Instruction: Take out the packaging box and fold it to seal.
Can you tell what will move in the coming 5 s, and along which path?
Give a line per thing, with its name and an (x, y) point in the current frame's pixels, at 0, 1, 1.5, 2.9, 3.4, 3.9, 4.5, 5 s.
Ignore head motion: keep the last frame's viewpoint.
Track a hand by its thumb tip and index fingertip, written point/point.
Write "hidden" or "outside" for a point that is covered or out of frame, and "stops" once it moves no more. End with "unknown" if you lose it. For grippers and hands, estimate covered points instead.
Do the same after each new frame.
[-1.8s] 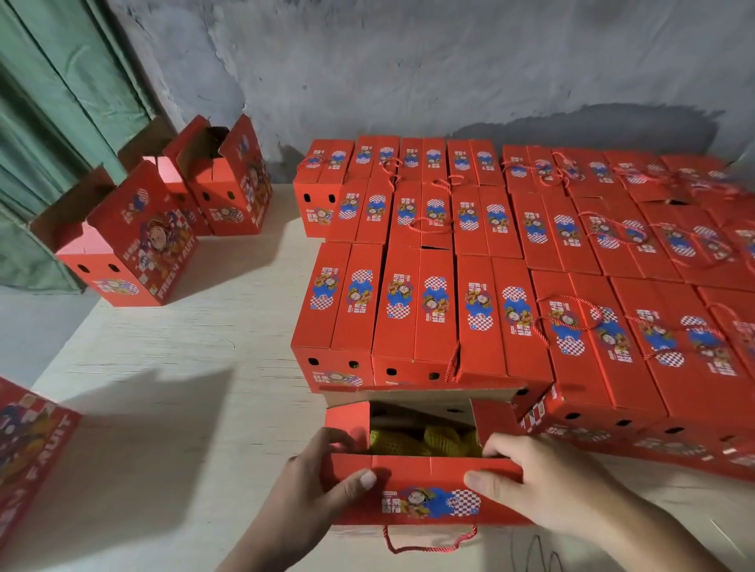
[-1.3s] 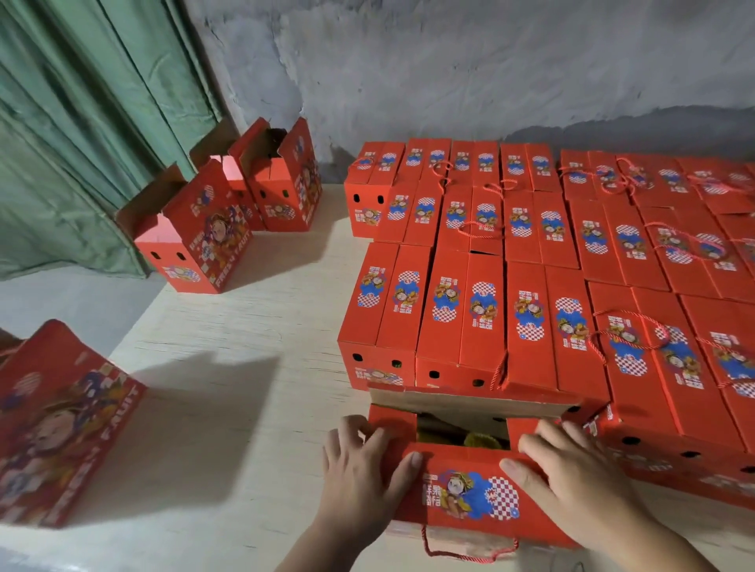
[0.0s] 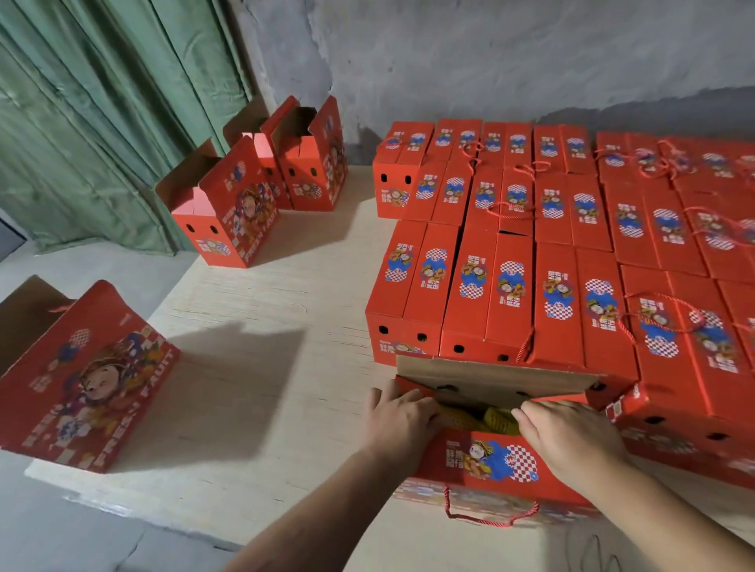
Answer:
red cardboard fruit gift box: (495, 448) (489, 452) (480, 454) (486, 455) stops
left hand: (446, 411)/(428, 414) (421, 422)/(406, 411) (430, 425)/(425, 429) (430, 431)/(433, 390) (430, 434)/(442, 383) (453, 440)/(454, 379) (456, 433)/(458, 379) (473, 444)/(461, 380)
right hand: (523, 422)/(541, 437) (553, 431)/(562, 420) (516, 445)/(513, 433) (503, 437)/(512, 399) (504, 438)/(490, 380) (504, 435)/(488, 382) (503, 431)/(487, 382) (498, 428)/(484, 386)

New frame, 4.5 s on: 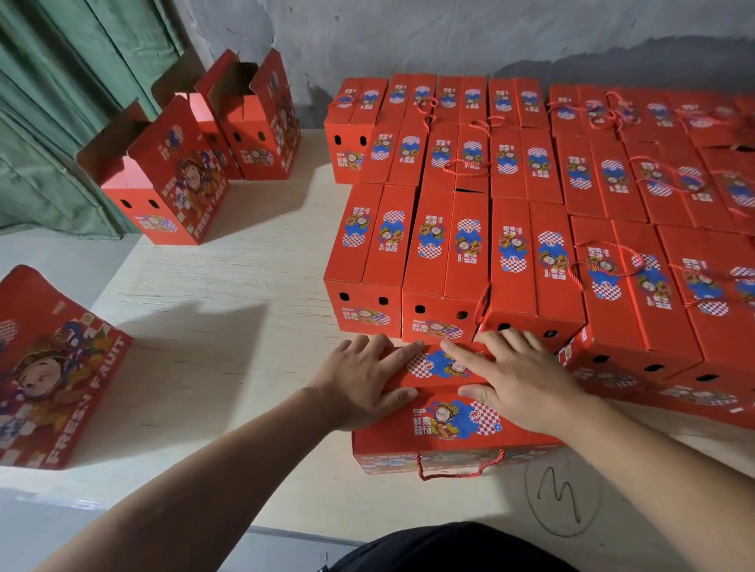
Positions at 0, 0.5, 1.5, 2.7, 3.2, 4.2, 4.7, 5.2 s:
red cardboard fruit gift box: (451, 405) (450, 407) (448, 407) (454, 436) (462, 435) (461, 439) (457, 444) (450, 437)
left hand: (417, 389)/(418, 338) (434, 397)/(422, 338) (410, 503)/(380, 478) (453, 493)/(411, 392) (431, 482)/(392, 396) (447, 378)/(441, 323) (448, 386)/(436, 326) (464, 404)/(465, 362)
right hand: (462, 382)/(446, 338) (457, 380)/(443, 342) (490, 363)/(506, 337) (448, 400)/(475, 335) (444, 443)/(450, 394) (461, 406)/(437, 353) (554, 346)/(574, 307) (458, 356)/(488, 305)

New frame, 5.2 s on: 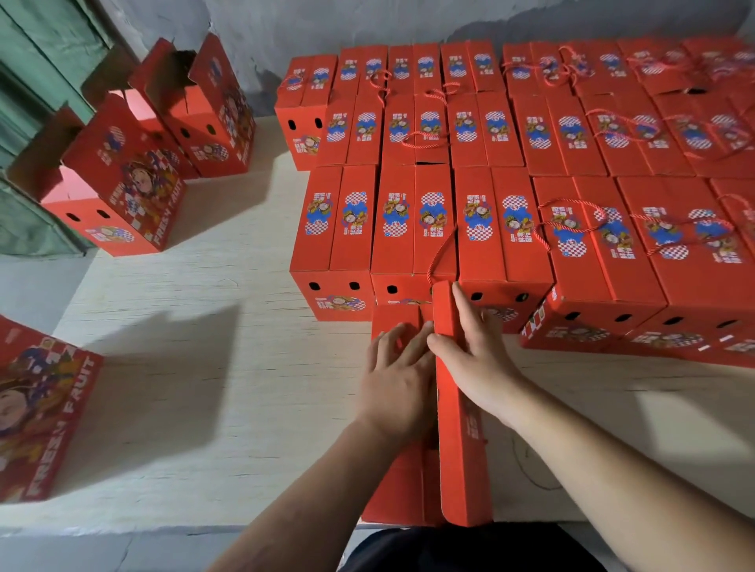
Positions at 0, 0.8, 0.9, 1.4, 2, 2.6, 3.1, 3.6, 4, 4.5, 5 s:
red cardboard fruit gift box: (431, 413) (429, 408) (430, 409) (427, 408) (423, 416) (432, 429) (416, 422) (413, 396) stops
left hand: (443, 378)/(440, 336) (451, 437)/(434, 380) (452, 430)/(437, 377) (449, 433)/(425, 390) (435, 481)/(396, 411) (432, 500)/(405, 417) (435, 516)/(436, 426) (419, 471)/(424, 391) (417, 437)/(411, 380) (417, 420)/(423, 399) (340, 351)/(342, 333)
right hand: (429, 332)/(455, 277) (420, 338)/(426, 287) (424, 338)/(428, 287) (404, 339)/(421, 296) (410, 450)/(465, 356) (417, 428)/(432, 362) (451, 438)/(407, 366) (445, 414)/(444, 361) (443, 400)/(434, 343) (443, 404)/(449, 355) (455, 408)/(485, 337)

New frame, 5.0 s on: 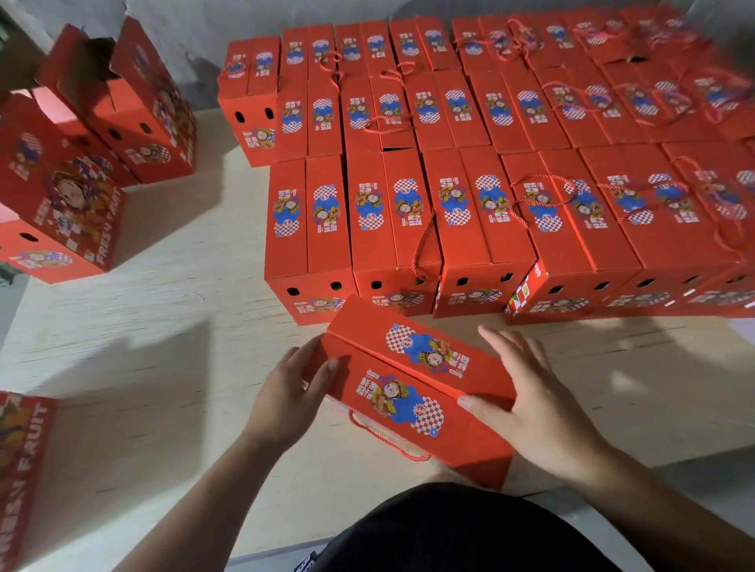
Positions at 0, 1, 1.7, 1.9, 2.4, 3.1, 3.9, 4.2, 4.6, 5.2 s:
red cardboard fruit gift box: (419, 389) (440, 408) (440, 401) (439, 406) (446, 401) (443, 396) (434, 405) (434, 399) (455, 422) (461, 421)
left hand: (335, 359)/(333, 338) (402, 409)/(408, 340) (411, 394)/(417, 339) (410, 391)/(414, 344) (406, 392)/(420, 346) (387, 392)/(380, 356) (390, 375)/(376, 341) (382, 363)/(383, 359) (432, 444)/(381, 374) (444, 348)/(410, 295)
right hand: (465, 402)/(484, 325) (438, 425)/(444, 389) (485, 455)/(462, 402) (470, 364)/(459, 324) (466, 372)/(447, 326) (458, 365)/(439, 320) (444, 425)/(448, 384) (425, 402)/(434, 374) (436, 317)/(482, 276) (453, 296)/(455, 277)

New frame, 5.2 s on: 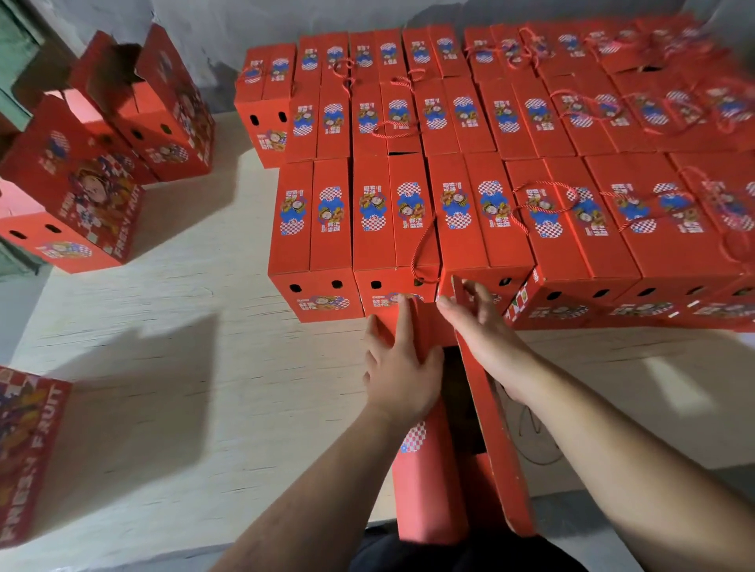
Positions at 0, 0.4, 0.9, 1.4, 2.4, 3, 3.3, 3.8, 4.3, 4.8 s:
left hand: (436, 347)/(405, 294) (421, 368)/(420, 302) (427, 408)/(422, 357) (468, 461)/(447, 394) (486, 467)/(436, 398) (443, 485)/(444, 428) (436, 445)/(456, 406) (442, 351)/(440, 326) (442, 359)/(432, 321) (427, 383)/(409, 337)
right hand: (443, 295)/(450, 279) (424, 308)/(436, 278) (413, 320)/(426, 280) (429, 337)/(436, 292) (419, 321)/(427, 280) (445, 453)/(467, 369) (439, 447)/(454, 376) (434, 481)/(454, 390) (434, 465)/(451, 394) (448, 465)/(456, 394)

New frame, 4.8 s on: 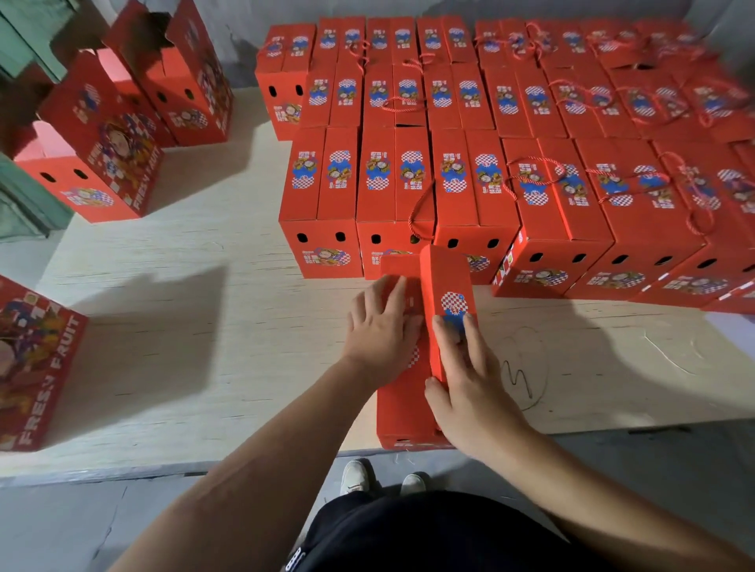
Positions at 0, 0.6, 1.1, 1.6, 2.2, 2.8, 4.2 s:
red cardboard fruit gift box: (425, 351) (426, 347) (428, 346) (429, 347) (434, 352) (447, 349) (466, 357)
left hand: (415, 314)/(402, 276) (433, 365)/(413, 303) (434, 359)/(422, 314) (423, 364)/(433, 320) (447, 356)/(428, 318) (486, 367)/(447, 320) (441, 361)/(428, 319)
right hand: (428, 379)/(439, 316) (443, 364)/(447, 308) (437, 359)/(440, 310) (430, 323)/(434, 325) (422, 255)/(425, 266) (411, 277)/(416, 243) (432, 309)/(411, 273)

